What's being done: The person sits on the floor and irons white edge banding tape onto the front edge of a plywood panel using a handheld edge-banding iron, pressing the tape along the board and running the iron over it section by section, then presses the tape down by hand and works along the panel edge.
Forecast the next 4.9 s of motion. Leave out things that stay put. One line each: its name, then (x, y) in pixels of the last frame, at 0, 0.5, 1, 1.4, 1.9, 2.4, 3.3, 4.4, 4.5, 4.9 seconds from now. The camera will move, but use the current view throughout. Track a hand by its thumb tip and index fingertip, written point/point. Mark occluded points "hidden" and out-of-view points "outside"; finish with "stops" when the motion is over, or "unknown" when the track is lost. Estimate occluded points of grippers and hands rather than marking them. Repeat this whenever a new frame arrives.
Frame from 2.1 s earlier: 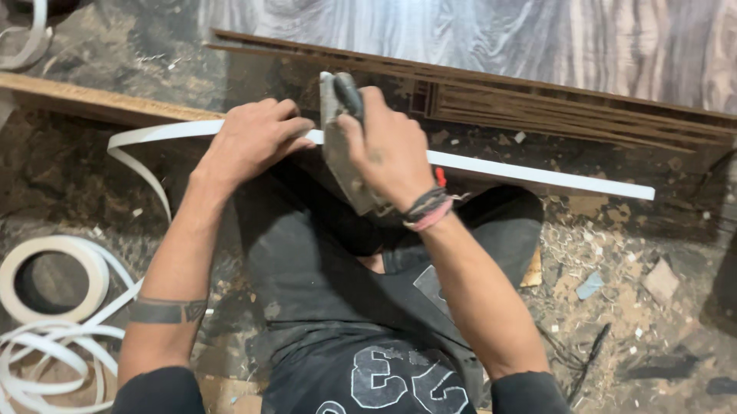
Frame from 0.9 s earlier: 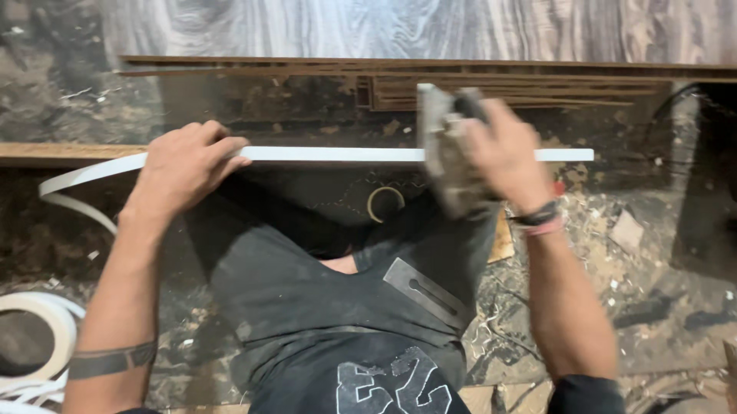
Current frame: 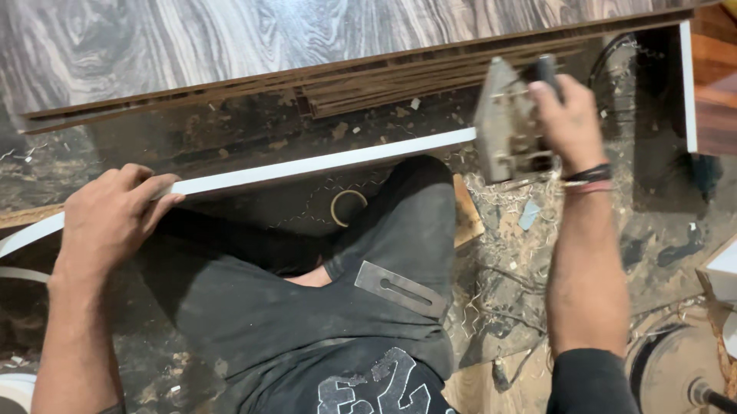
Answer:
handheld iron with black handle: (514, 120) (480, 197) (468, 213) stops
long plywood panel: (132, 202) (128, 200) (131, 202) (132, 198) (120, 199) (119, 202) (116, 206) (124, 206) stops
white edge banding tape: (176, 189) (176, 188) (177, 189) (180, 185) (170, 185) (180, 186) (159, 193) (165, 196) stops
left hand: (177, 197)/(170, 182) (175, 195)/(165, 186) (178, 195)/(171, 181) (183, 192)/(175, 178) (179, 195)/(168, 181) (175, 195)/(166, 183) (161, 199)/(157, 185) (166, 200)/(161, 185) stops
right hand: (532, 85)/(532, 92) (483, 185)/(482, 176) (534, 88)/(521, 88) (404, 120)/(407, 95) (158, 162)/(156, 150) (418, 99)/(419, 102) (163, 199)/(151, 156) (520, 124)/(510, 130) (520, 126)/(513, 130) (504, 130)/(523, 134)

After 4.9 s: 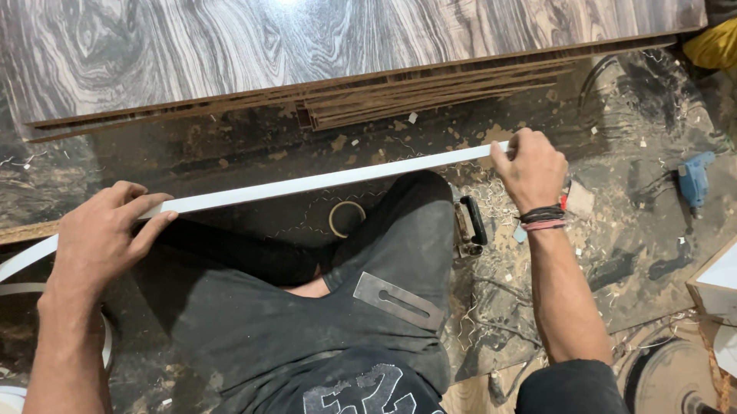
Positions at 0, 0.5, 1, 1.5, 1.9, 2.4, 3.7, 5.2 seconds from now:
handheld iron with black handle: (470, 225) (470, 225) (470, 225) (470, 225) (470, 225) (470, 225) (470, 225) (585, 164)
long plywood panel: (127, 219) (127, 220) (124, 215) (121, 216) (117, 215) (115, 217) (424, 156) (447, 155)
white edge banding tape: (168, 207) (169, 208) (170, 204) (171, 204) (176, 202) (172, 201) (422, 152) (452, 152)
left hand: (170, 213)/(165, 198) (170, 215)/(165, 199) (172, 210)/(166, 195) (173, 210)/(165, 197) (177, 210)/(164, 200) (179, 207)/(167, 197) (48, 201)/(47, 188) (443, 158)/(434, 153)
right hand: (501, 146)/(519, 150) (535, 118)/(533, 119) (362, 140)/(361, 115) (359, 152)/(355, 117) (294, 156)/(290, 120) (219, 208)/(212, 177) (466, 147)/(465, 137) (605, 148)/(608, 148)

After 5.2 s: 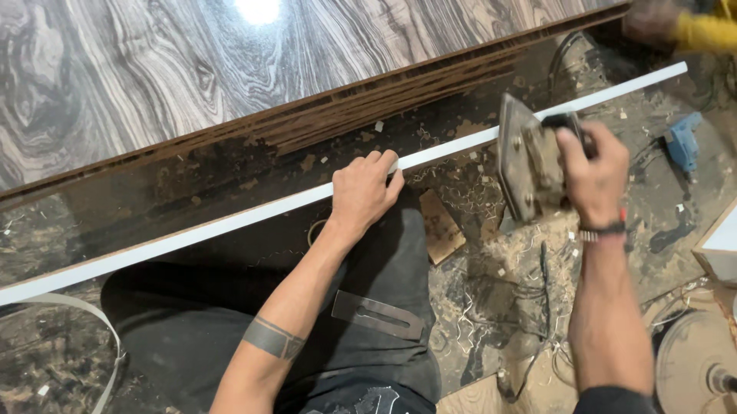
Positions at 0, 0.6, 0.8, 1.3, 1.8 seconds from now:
handheld iron with black handle: (538, 158) (431, 161) (457, 138) (493, 122) (335, 182)
white edge banding tape: (408, 162) (399, 166) (399, 163) (398, 165) (392, 165)
left hand: (399, 170)/(389, 166) (399, 173)/(385, 170) (399, 171)/(384, 169) (397, 171)/(387, 165) (334, 192)/(321, 188)
right hand: (563, 136)/(567, 135) (443, 119)/(452, 108) (475, 104)/(486, 89) (519, 87)/(531, 79) (361, 147)/(370, 130)

